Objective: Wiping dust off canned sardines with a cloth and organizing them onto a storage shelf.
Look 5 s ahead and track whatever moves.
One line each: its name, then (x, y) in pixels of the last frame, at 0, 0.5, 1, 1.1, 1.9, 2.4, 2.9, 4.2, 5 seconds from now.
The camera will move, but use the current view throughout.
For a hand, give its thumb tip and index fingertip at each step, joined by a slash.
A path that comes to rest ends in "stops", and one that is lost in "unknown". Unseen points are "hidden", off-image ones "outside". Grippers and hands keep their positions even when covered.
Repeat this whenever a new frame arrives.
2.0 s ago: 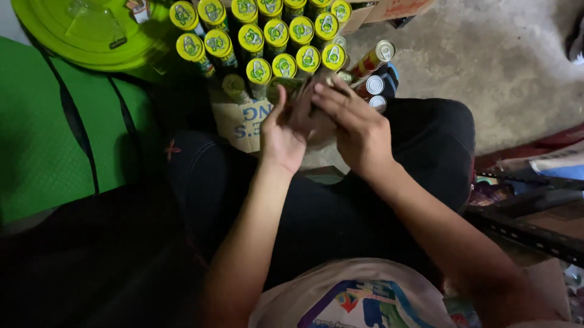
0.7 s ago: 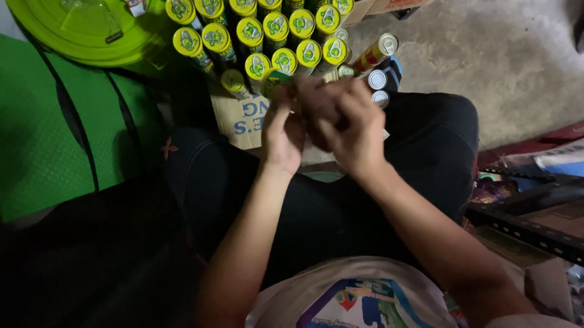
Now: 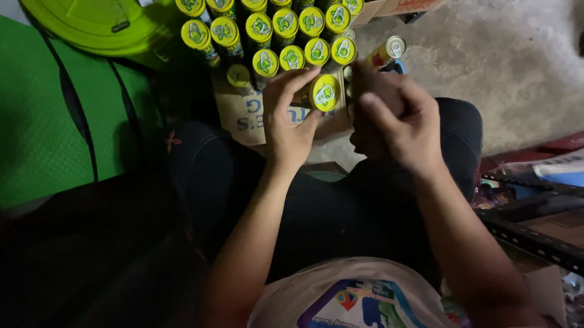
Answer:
brown cloth: (372, 114) (354, 101) (338, 102) (336, 102) (333, 137) (353, 75) (357, 119) (337, 145) outside
green sardine can with yellow lid: (317, 93) (323, 94) (317, 106) (315, 105) (317, 95) (316, 104) (305, 87) (318, 99) hidden
left hand: (323, 108)/(314, 70) (319, 115)/(327, 71) (329, 122)/(331, 87) (327, 122)/(328, 90) (310, 110)/(318, 70) (320, 123)/(317, 90) (308, 106)/(302, 67) (318, 117)/(303, 100) unknown
right hand: (366, 101)/(370, 83) (342, 104)/(343, 80) (367, 124)/(329, 112) (365, 122)/(330, 110) (331, 114)/(327, 106) (361, 108)/(331, 94) (370, 95)/(352, 82) (324, 123)/(319, 101) unknown

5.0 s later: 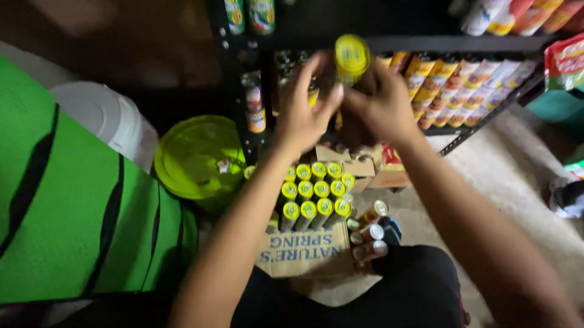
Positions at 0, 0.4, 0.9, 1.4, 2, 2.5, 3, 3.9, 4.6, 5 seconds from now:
brown cloth: (358, 114) (331, 68) (347, 128) (337, 248) (335, 242) (343, 228) (356, 228) (330, 226) (322, 237) (325, 233)
green sardine can with yellow lid: (350, 62) (318, 6) hidden hidden hidden hidden hidden hidden hidden hidden
green sardine can with yellow lid: (271, 223) (271, 223) (271, 223) (268, 222) (262, 215) (324, 232) (320, 246) (323, 250) stops
left hand: (340, 93)/(324, 59) (308, 48)/(298, 4) (263, 134)/(264, 114) (283, 231)/(256, 221) (264, 219)/(250, 216) (309, 231)/(323, 228) (311, 236)/(319, 231) (312, 237)/(318, 230) (311, 244)/(317, 240) (309, 241)/(319, 237)
right hand: (341, 93)/(348, 65) (312, 31)/(321, 5) (334, 118)/(358, 83) (341, 228)/(338, 217) (346, 233)/(339, 227) (337, 230)/(337, 217) (356, 228)/(358, 218) (334, 247)/(332, 222) (332, 251)/(322, 229) (334, 250)/(324, 228)

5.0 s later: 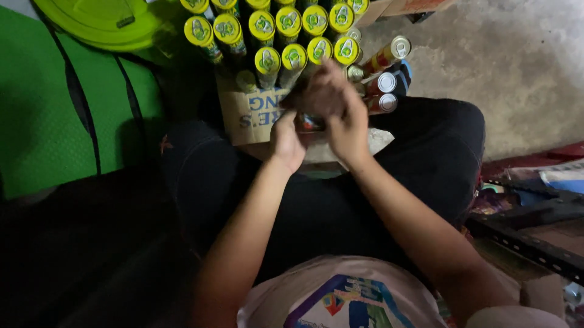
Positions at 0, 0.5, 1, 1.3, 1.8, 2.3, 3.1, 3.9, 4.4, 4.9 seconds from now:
brown cloth: (315, 96) (305, 92) (287, 122) (308, 91) (299, 126) (292, 139) (303, 138) (314, 110) (317, 122) (327, 105)
green sardine can with yellow lid: (308, 114) (304, 110) (300, 92) (306, 111) (302, 94) (301, 95) (296, 99) (292, 93) (287, 91) (289, 96)
left hand: (292, 101)/(306, 94) (295, 100)/(309, 91) (298, 105)/(310, 97) (295, 96)/(311, 89) (283, 88)/(304, 82) (287, 90)/(309, 87) (276, 90)/(305, 86) (281, 86)/(304, 83) (277, 90)/(294, 86) (281, 92)/(294, 85)
right hand: (326, 120)/(313, 89) (323, 116)/(316, 77) (321, 137)/(299, 103) (329, 115)/(312, 79) (323, 126)/(307, 95) (313, 145)/(294, 122) (321, 134)/(305, 110) (320, 126)/(328, 105) (312, 136)/(311, 108) (318, 124)/(321, 99)

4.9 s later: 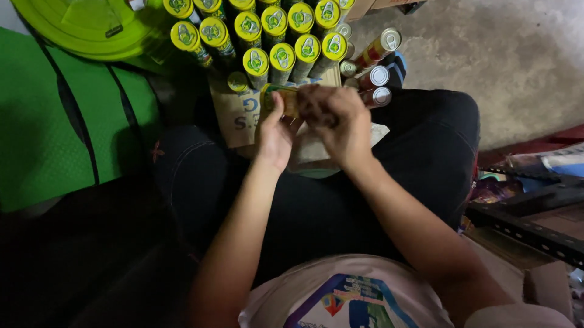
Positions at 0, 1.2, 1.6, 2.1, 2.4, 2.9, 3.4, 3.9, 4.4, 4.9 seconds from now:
brown cloth: (318, 108) (325, 104) (311, 112) (319, 112) (325, 128) (318, 123) (307, 128) (317, 135) (310, 139) (309, 134)
green sardine can with yellow lid: (282, 99) (290, 94) (297, 98) (292, 102) (291, 102) (291, 108) (288, 114) (288, 110) (290, 109) (293, 104)
left hand: (273, 96)/(286, 88) (297, 107)/(292, 75) (299, 114)/(303, 80) (291, 117)/(303, 80) (286, 116)/(303, 82) (285, 122)/(305, 85) (277, 126)/(298, 92) (278, 118)/(300, 90) (275, 122)/(301, 88) (279, 118)/(300, 81)
right hand: (309, 127)/(310, 102) (328, 101)/(333, 93) (313, 137)/(302, 104) (314, 121)/(313, 99) (324, 107)/(317, 117) (318, 115)/(318, 115) (305, 142)/(297, 114) (316, 113)/(311, 122) (305, 132)/(308, 126) (309, 123)/(304, 114)

